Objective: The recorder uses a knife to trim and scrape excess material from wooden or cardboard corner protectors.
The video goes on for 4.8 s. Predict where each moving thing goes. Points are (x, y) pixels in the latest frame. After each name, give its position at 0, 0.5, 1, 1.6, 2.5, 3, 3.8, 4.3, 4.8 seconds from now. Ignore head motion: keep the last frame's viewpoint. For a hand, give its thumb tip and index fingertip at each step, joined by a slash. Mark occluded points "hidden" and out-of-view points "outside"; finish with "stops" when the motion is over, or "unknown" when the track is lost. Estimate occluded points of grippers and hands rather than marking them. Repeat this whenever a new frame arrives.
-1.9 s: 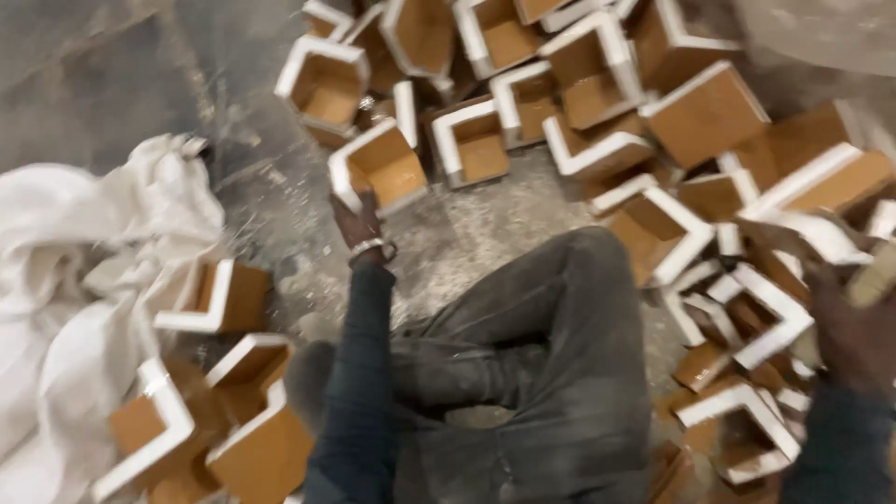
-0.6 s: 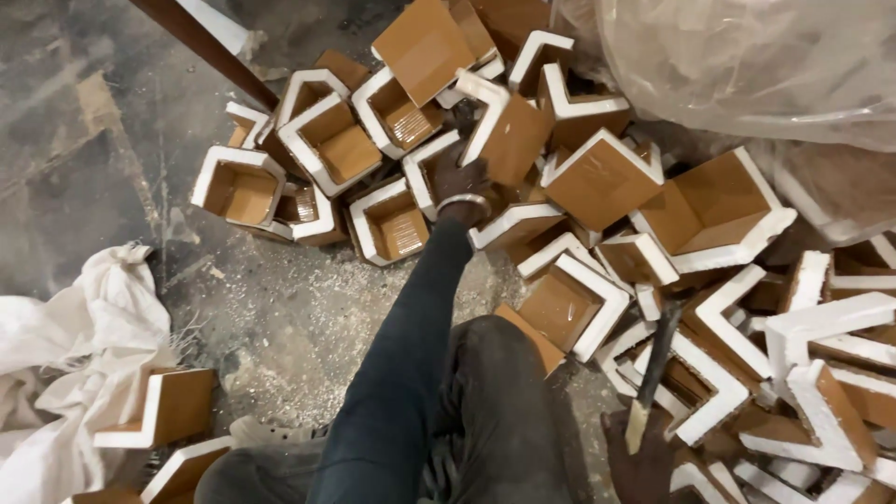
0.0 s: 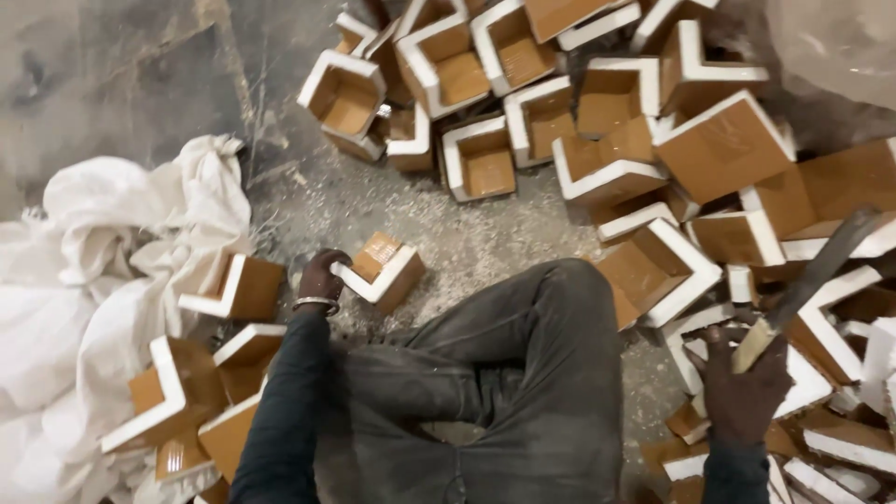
long knife with pale handle: (801, 291) (655, 209) (372, 243) (379, 260) (368, 243) (367, 238) (399, 262) (385, 292) (383, 290)
foam-lined cardboard corner protector: (381, 273) (365, 269) (333, 236) (335, 241) (340, 236) (343, 231) (354, 232) (369, 278) (349, 283)
left hand: (336, 275)/(346, 261) (376, 293)/(361, 266) (357, 255)/(351, 236) (350, 255)/(350, 245) (359, 256)/(356, 251) (356, 251)/(357, 247) (368, 247)/(365, 244) (364, 277)/(359, 268) (377, 243)/(357, 250)
right hand: (719, 335)/(739, 327) (626, 276)/(659, 237) (392, 275)/(396, 252) (398, 294)/(400, 264) (390, 277)/(394, 257) (388, 270)/(394, 251) (410, 292)/(420, 280) (393, 310)/(405, 302) (388, 300)/(397, 298)

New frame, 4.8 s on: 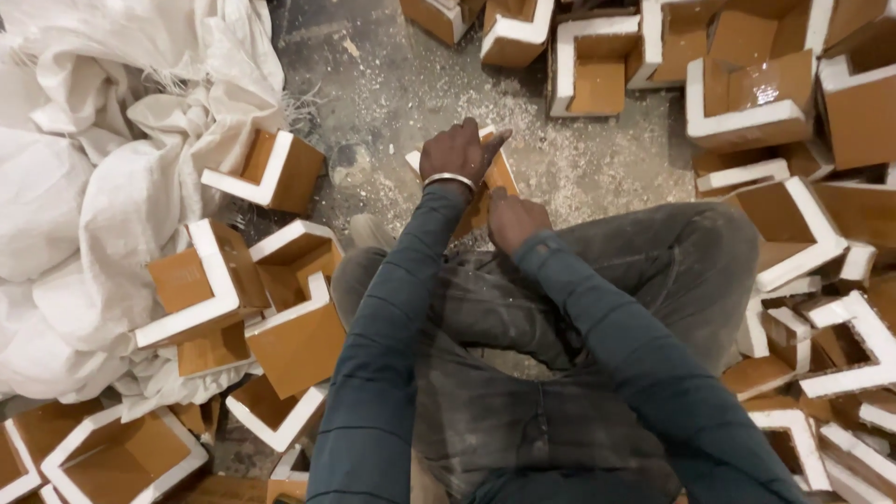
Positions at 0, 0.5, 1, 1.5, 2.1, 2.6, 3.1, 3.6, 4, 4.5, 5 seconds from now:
long knife with pale handle: (490, 192) (496, 208) (501, 221) (493, 214) (501, 199) (504, 209) (502, 206) (496, 206) (505, 222) (515, 206) (481, 191)
foam-lined cardboard corner protector: (473, 175) (476, 182) (476, 189) (478, 184) (470, 173) (472, 176) (472, 176) (469, 179) (463, 182) (484, 179) (455, 171)
left hand: (508, 133)/(470, 139) (507, 134)/(473, 145) (506, 138)/(472, 152) (496, 132)/(465, 143) (473, 112)/(449, 138) (473, 113)/(448, 138) (475, 112)/(448, 144) (476, 114)/(449, 142) (466, 112)/(445, 135) (496, 190)/(486, 160) (474, 212)/(464, 157)
right hand: (497, 203)/(502, 203) (504, 232)/(508, 228) (512, 246)/(516, 241) (510, 243)/(512, 221) (512, 231)/(518, 209) (519, 242)/(522, 225) (511, 238)/(514, 231) (503, 233)/(504, 230) (520, 255)/(524, 241) (539, 228)/(534, 226) (506, 221)/(503, 213)

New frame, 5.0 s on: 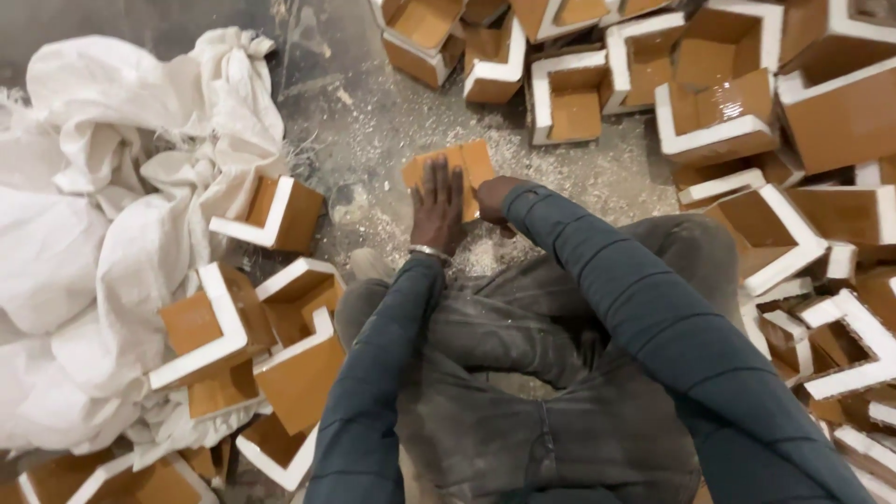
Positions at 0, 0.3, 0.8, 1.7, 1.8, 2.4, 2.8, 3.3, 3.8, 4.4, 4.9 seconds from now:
long knife with pale handle: (475, 196) (480, 201) (482, 196) (509, 240) (510, 223) (497, 200) (608, 106) outside outside outside outside
foam-lined cardboard corner protector: (448, 179) (449, 181) (455, 172) (434, 170) (432, 167) (428, 165) (413, 158) (413, 147) (574, 97) (713, 44) (713, 44)
L-shaped foam and cardboard offcut: hidden hidden hidden (526, 223) (526, 223) (529, 215) (611, 147) outside hidden hidden hidden
foam-lined cardboard corner protector: (717, 116) (717, 116) (717, 116) (717, 116) (717, 116) (717, 116) (717, 116) (717, 116) (717, 116) (729, 109) (740, 111)
left hand: (470, 218)/(456, 165) (458, 208)/(455, 163) (455, 196)/(452, 156) (461, 195)/(437, 149) (452, 191)/(434, 148) (462, 193)/(431, 147) (458, 194)/(429, 139) (449, 158)/(414, 117) (612, 111)/(558, 76) (730, 159)/(735, 94) (715, 145)/(707, 109)
right hand: (500, 222)/(497, 215) (498, 236)/(498, 225) (497, 234)/(502, 223) (520, 259)/(530, 259) (511, 246)/(514, 231) (481, 227)/(500, 213) (581, 167)/(601, 141) outside outside outside outside

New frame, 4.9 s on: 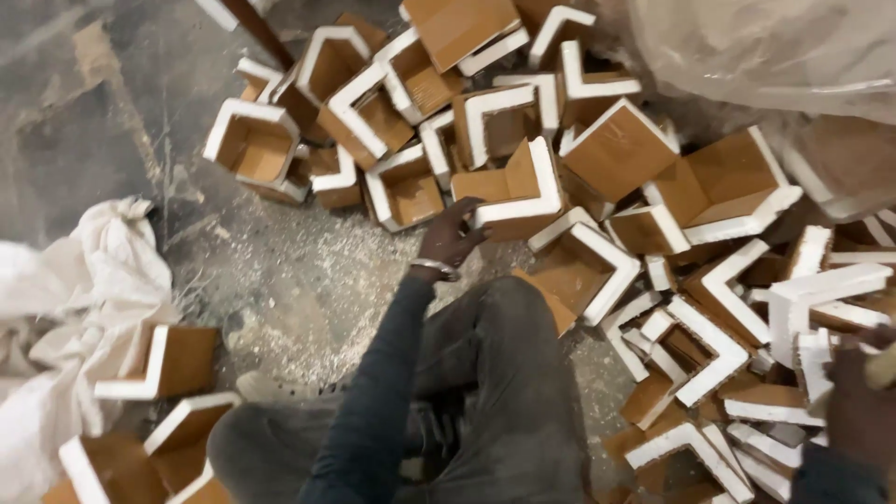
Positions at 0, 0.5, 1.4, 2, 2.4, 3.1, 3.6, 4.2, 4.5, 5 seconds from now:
long knife with pale handle: (882, 364) (621, 261) (319, 313) (322, 320) (334, 327) (310, 301) (317, 302) (319, 307) (328, 308) (320, 346)
foam-lined cardboard corner protector: (511, 193) (338, 314) (294, 301) (295, 309) (290, 307) (294, 302) (296, 303) (293, 304) (301, 299) (326, 338)
left hand: (491, 230)/(480, 202) (289, 349)/(286, 315) (305, 323)/(293, 314) (298, 321)/(297, 316) (300, 323)/(295, 319) (299, 319)/(300, 316) (306, 321)/(302, 318) (320, 327)/(297, 319) (326, 325)/(306, 318) (310, 342)/(297, 325)
right hand: (835, 346)/(849, 348) (618, 319)/(627, 301) (345, 347)/(349, 327) (346, 350)/(347, 321) (361, 361)/(369, 346) (340, 338)/(345, 315) (347, 338)/(350, 309) (348, 337)/(349, 316) (362, 348)/(365, 328) (338, 364)/(341, 350)

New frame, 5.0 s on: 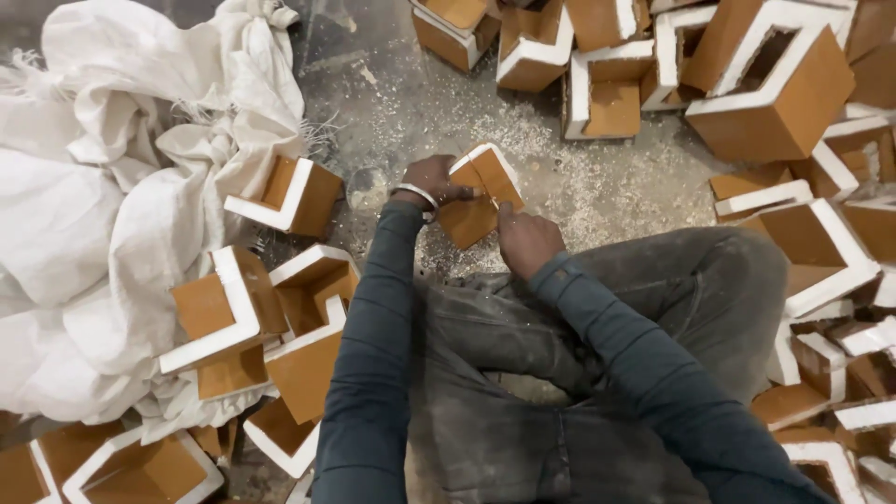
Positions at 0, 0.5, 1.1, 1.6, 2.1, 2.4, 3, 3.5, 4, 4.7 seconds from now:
long knife with pale handle: (491, 199) (493, 209) (495, 241) (498, 218) (492, 213) (499, 205) (488, 210) (501, 216) (497, 234) (492, 224)
foam-lined cardboard corner protector: (476, 196) (469, 193) (460, 193) (469, 186) (470, 178) (474, 174) (470, 179) (480, 179) (467, 210) (463, 220)
left hand: (475, 192)/(457, 170) (491, 150)/(461, 157) (477, 140)/(449, 153) (471, 130)/(446, 151) (467, 128)/(442, 151) (469, 123)/(445, 142) (462, 122)/(438, 145) (471, 125)/(447, 142) (451, 144)/(435, 164) (461, 234)/(477, 193)
right hand: (507, 224)/(510, 212) (502, 227)/(508, 223) (515, 272)/(517, 254) (513, 253)/(515, 231) (517, 257)/(523, 246) (512, 238)/(515, 216) (503, 230)/(506, 221) (507, 248)/(509, 247) (514, 257)/(516, 237) (502, 242)/(515, 252)

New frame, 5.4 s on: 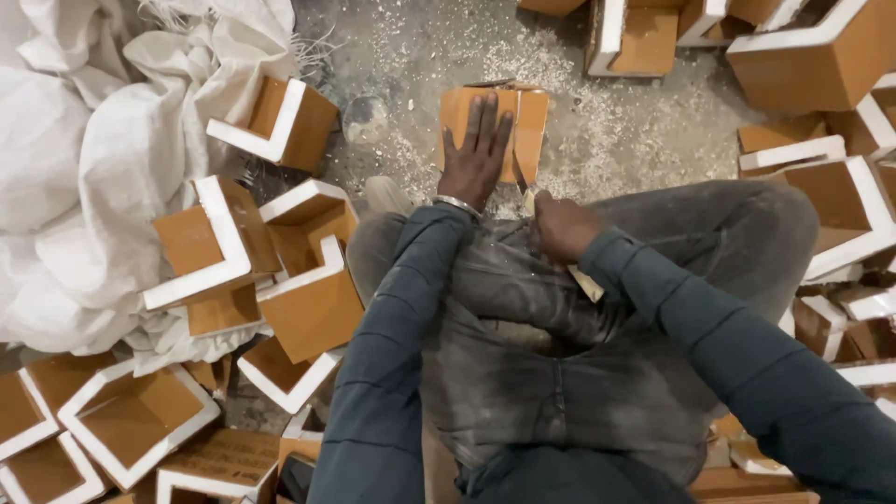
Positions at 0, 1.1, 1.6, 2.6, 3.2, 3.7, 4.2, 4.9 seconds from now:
long knife with pale handle: (526, 193) (514, 233) (673, 195) (829, 159) (765, 144) (743, 142) (720, 164) (815, 149)
foam-lined cardboard corner protector: (490, 134) (462, 113) (441, 74) outside stops
L-shaped foam and cardboard offcut: hidden (578, 148) (578, 148) (615, 91) outside outside hidden hidden
foam-lined cardboard corner protector: (815, 59) (815, 59) (815, 59) (815, 59) (815, 59) (815, 59) (888, 29) (526, 57)
left hand: (475, 154)/(507, 109) (496, 164)/(474, 89) (462, 113)/(410, 58) (619, 130)/(573, 91) outside outside (814, 74)/(805, 43) (512, 112)/(522, 56)
right hand: (536, 222)/(543, 220) (533, 287)/(538, 272) (651, 244)/(650, 231) (771, 213)/(776, 197) (730, 208)/(742, 195) (699, 220)/(732, 205) (690, 222)/(709, 218) (748, 211)/(750, 195)

